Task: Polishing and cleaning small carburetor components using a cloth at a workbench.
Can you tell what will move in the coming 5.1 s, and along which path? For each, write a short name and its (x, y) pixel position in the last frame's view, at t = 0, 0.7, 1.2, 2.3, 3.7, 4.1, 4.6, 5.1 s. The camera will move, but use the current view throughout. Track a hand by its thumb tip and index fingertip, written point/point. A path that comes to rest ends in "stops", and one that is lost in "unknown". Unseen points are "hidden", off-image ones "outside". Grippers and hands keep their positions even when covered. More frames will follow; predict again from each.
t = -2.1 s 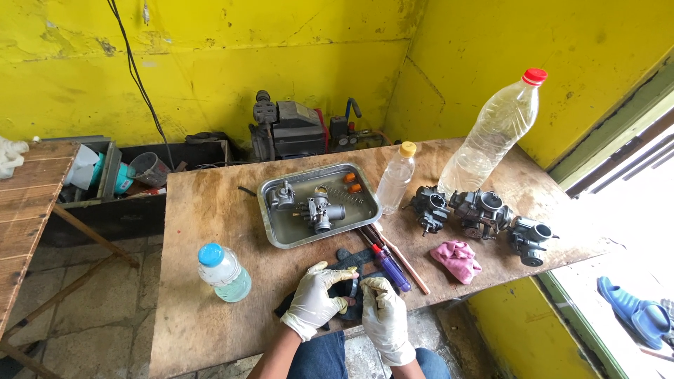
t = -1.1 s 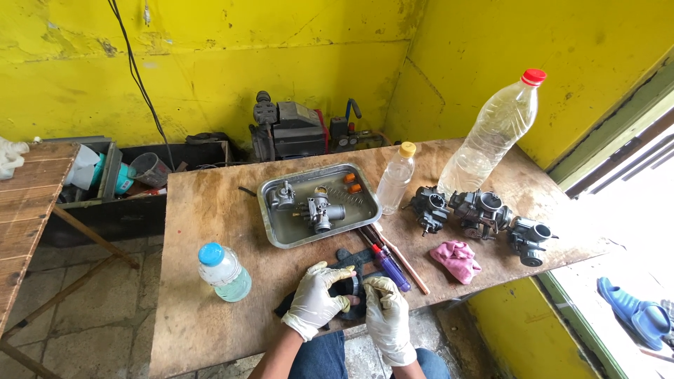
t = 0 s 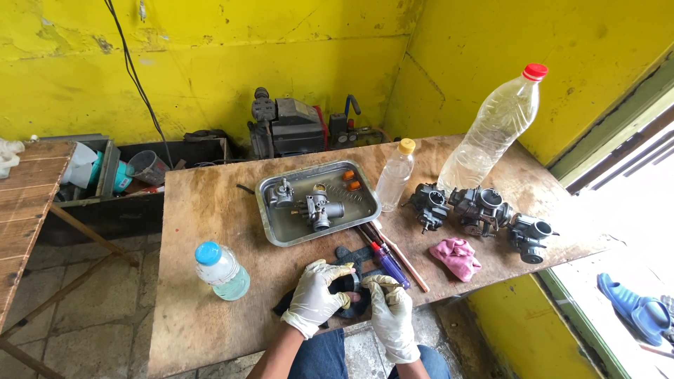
small dark piece of sandpaper: (384, 292) (383, 289) (381, 291) (382, 294) (360, 276) stops

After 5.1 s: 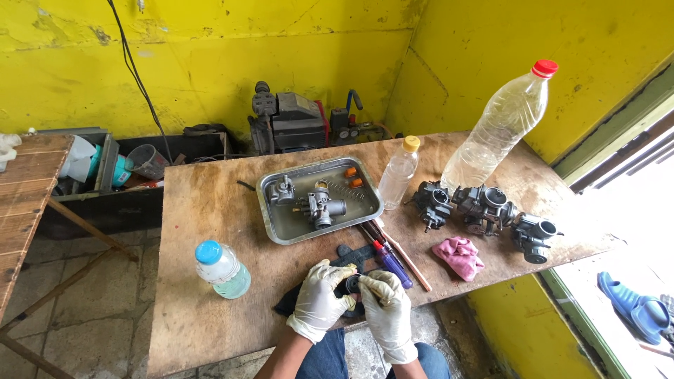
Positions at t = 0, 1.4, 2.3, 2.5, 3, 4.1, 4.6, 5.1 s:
small dark piece of sandpaper: (358, 276) (370, 272) (358, 276) (360, 276) (363, 280) (354, 282) (357, 290) (356, 281)
left hand: (357, 298)/(357, 270) (350, 284)/(350, 262) (355, 291)/(351, 262) (355, 291)/(350, 261) (358, 298)/(350, 263) (352, 297)/(356, 271) (358, 299)/(356, 271) (357, 299)/(357, 271)
right hand: (360, 285)/(361, 278) (378, 281)/(376, 274) (364, 290)/(361, 283) (365, 289)/(364, 281) (366, 285)/(367, 280) (357, 285)/(355, 282) (361, 295)/(358, 296) (358, 283)/(355, 279)

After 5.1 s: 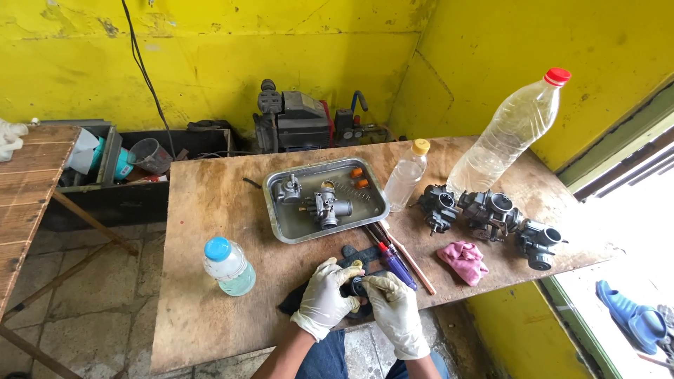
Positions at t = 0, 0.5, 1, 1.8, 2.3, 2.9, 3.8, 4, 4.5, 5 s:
right hand: (364, 284)/(362, 279) (368, 278)/(366, 279) (366, 276)/(364, 278) (368, 274)/(365, 275) (366, 276)/(365, 279) (372, 280)/(367, 278) (375, 289)/(369, 285) (370, 289)/(373, 291) (371, 284)/(366, 277) (372, 286)/(366, 276)

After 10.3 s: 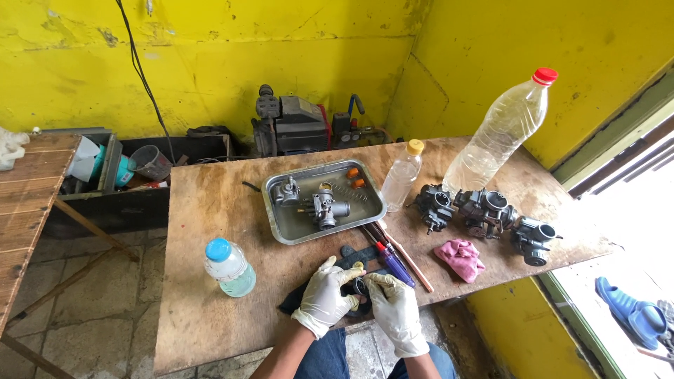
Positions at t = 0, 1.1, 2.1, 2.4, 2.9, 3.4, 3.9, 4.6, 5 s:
right hand: (365, 283)/(361, 275) (366, 283)/(363, 280) (376, 284)/(371, 279) (373, 285)/(370, 280) (370, 288)/(367, 284) (367, 290)/(363, 284) (367, 290)/(365, 281) (361, 294)/(359, 287) (367, 287)/(366, 288)

